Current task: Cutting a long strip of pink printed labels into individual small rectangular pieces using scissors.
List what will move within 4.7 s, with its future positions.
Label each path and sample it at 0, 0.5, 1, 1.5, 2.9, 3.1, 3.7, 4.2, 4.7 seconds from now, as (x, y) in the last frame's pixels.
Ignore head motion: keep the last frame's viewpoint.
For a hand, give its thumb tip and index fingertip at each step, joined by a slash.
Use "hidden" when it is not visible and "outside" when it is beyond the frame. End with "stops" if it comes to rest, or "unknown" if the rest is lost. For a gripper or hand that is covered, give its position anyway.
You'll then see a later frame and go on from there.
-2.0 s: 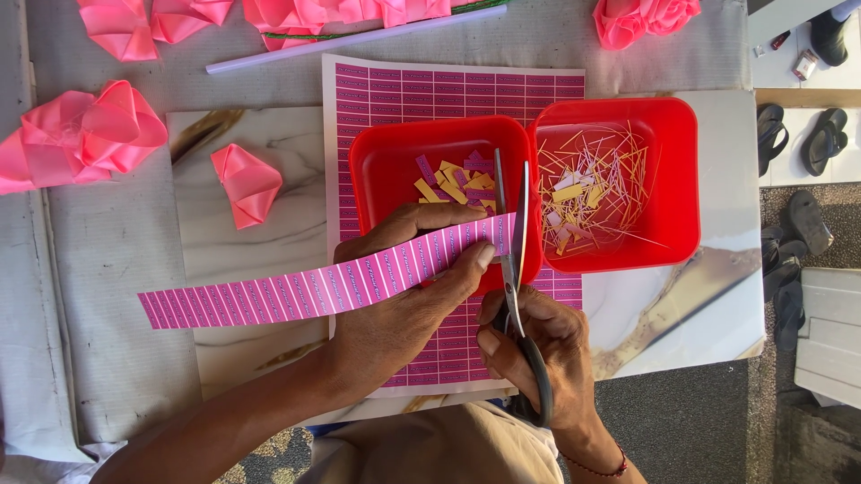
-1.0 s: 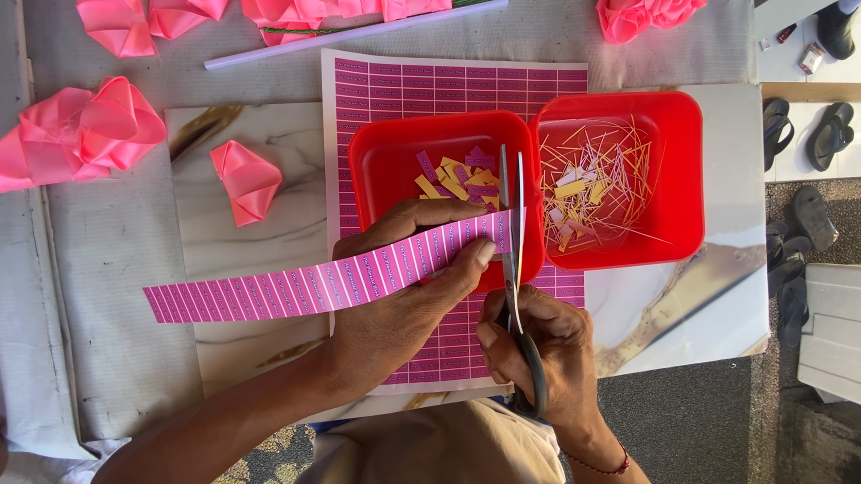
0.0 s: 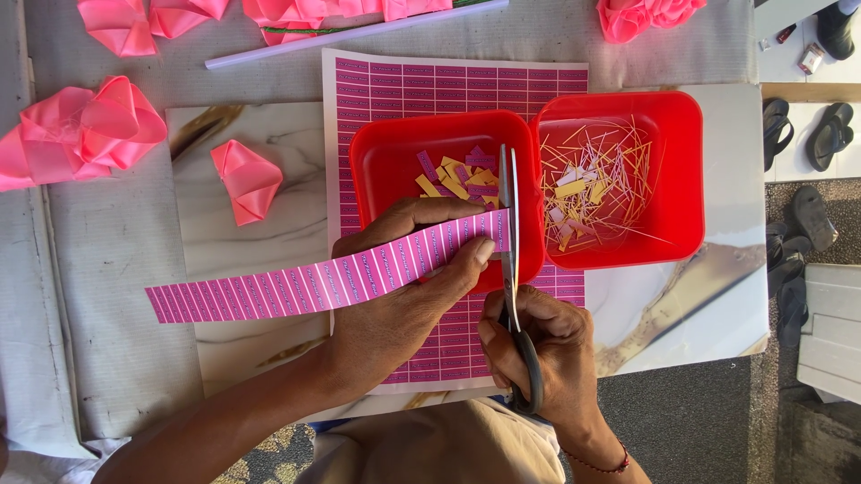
long pink label strip: (334, 284) (335, 275) (306, 268) (477, 215) (478, 227) (480, 226) (487, 227) stops
black-handled scissors: (511, 286) (511, 294) (575, 301) (646, 273) (643, 268) stops
left hand: (489, 245)/(479, 217) (485, 243)/(477, 209) (483, 227)/(484, 183) (654, 210)/(655, 169) (650, 227)/(651, 190) (648, 225)/(651, 188) (650, 224)/(654, 190) (640, 217)/(650, 197) (651, 229)/(652, 196)
right hand: (478, 324)/(484, 332) (479, 341)/(477, 326) (543, 346)/(528, 328) (603, 317)/(591, 290) (599, 307)/(594, 295) (598, 306)/(594, 302) (599, 305)/(597, 301) (597, 302)/(599, 301) (593, 299)/(596, 310)

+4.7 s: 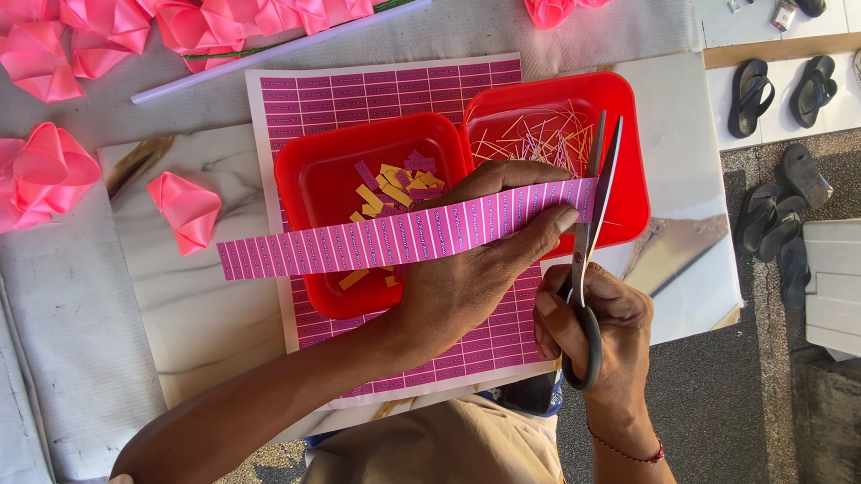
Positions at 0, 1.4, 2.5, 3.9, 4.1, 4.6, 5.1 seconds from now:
long pink label strip: (409, 237) (248, 257) (287, 285) (265, 294) stops
black-handled scissors: (580, 258) (515, 285) (558, 251) (454, 302) stops
left hand: (565, 222)/(566, 189) (399, 219)/(403, 168) (429, 283)/(413, 274) (404, 267)/(384, 273) (404, 267)/(392, 264) (406, 268)/(386, 270) (405, 265)/(394, 267)
right hand: (537, 294)/(541, 304) (478, 331)/(482, 331) (463, 285)/(499, 256) (420, 353)/(425, 341) (420, 351)/(423, 342) (421, 352)/(421, 339) (425, 354)/(426, 332)

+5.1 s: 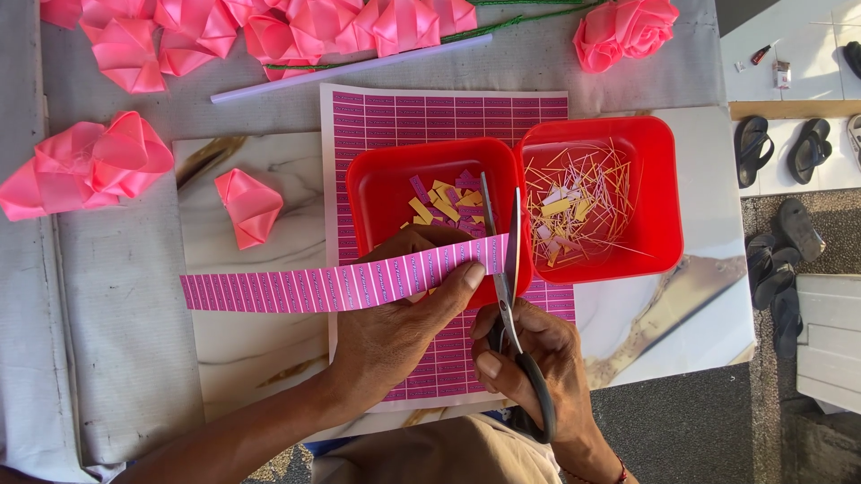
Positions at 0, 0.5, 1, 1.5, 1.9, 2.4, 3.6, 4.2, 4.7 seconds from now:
long pink label strip: (347, 286) (347, 287) (350, 288) (349, 288) (346, 288) (346, 289) (345, 288) (374, 271) (448, 241)
black-handled scissors: (507, 309) (507, 308) (507, 308) (508, 308) (506, 305) (505, 304) (501, 302) (561, 303) (622, 284)
left hand: (476, 270)/(463, 271) (477, 270)/(465, 265) (478, 272)/(463, 270) (479, 277)/(458, 280) (477, 276)/(465, 266) (475, 272)/(465, 265) (473, 270)/(457, 265) (437, 252)/(501, 249) (488, 240)/(582, 239)
right hand: (476, 358)/(474, 338) (477, 358)/(474, 336) (476, 356)/(475, 338) (477, 354)/(477, 342) (474, 349)/(478, 342) (474, 346)/(477, 341) (470, 338)/(476, 348) (528, 358)/(522, 328) (585, 325)/(576, 308)

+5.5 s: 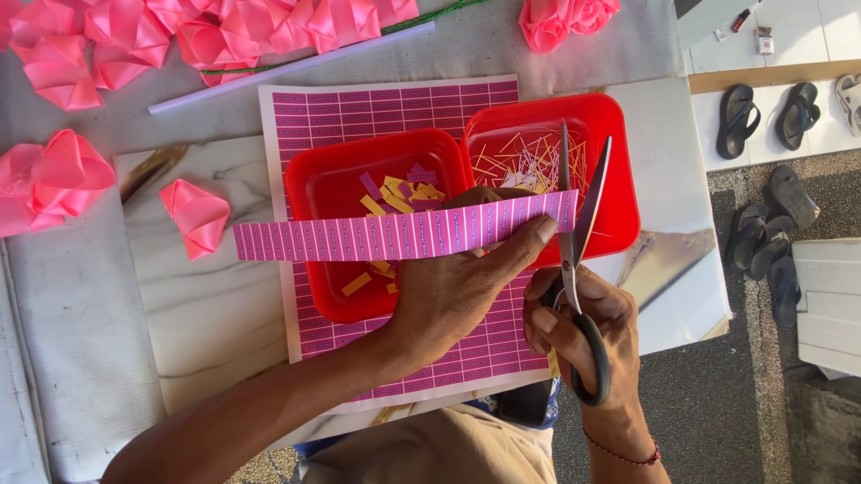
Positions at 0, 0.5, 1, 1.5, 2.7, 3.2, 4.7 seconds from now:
long pink label strip: (408, 235) (408, 236) (408, 238) (406, 239) (411, 238) (407, 237) (284, 293)
black-handled scissors: (569, 269) (569, 272) (571, 273) (569, 272) (569, 275) (591, 277) (540, 247)
left hand: (461, 226)/(522, 214) (461, 229)/(526, 218) (449, 226)/(532, 225) (451, 230)/(531, 227) (465, 233)/(531, 227) (515, 253)/(533, 218) (418, 313)/(416, 294)
right hand: (535, 312)/(528, 296) (535, 315)/(531, 305) (536, 315)/(534, 316) (534, 311)/(535, 313) (532, 310)/(538, 329) (554, 312)/(547, 323) (447, 301)/(479, 264)

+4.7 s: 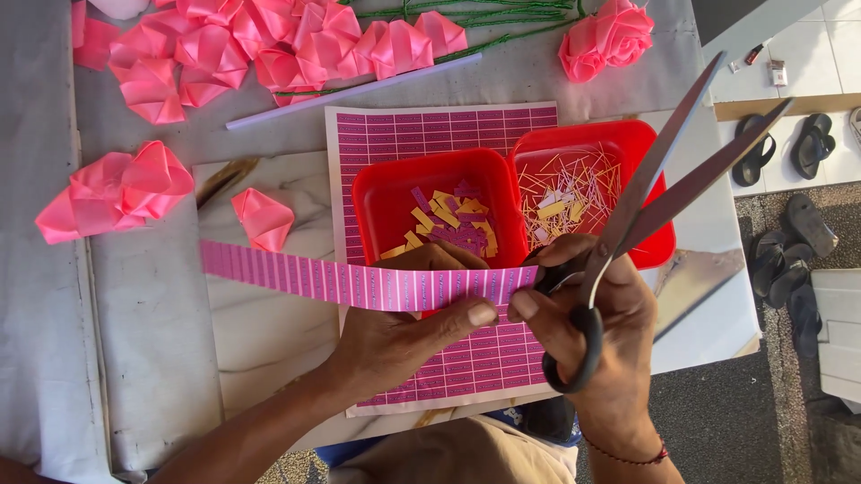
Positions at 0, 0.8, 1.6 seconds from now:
long pink label strip: (367, 288) (348, 284) (340, 291)
black-handled scissors: (603, 253) (518, 339) (499, 306)
left hand: (493, 308)/(485, 293) (449, 272)/(441, 266) (464, 277)/(452, 275)
right hand: (513, 301)/(542, 268) (479, 384)/(477, 349) (470, 358)/(468, 331)

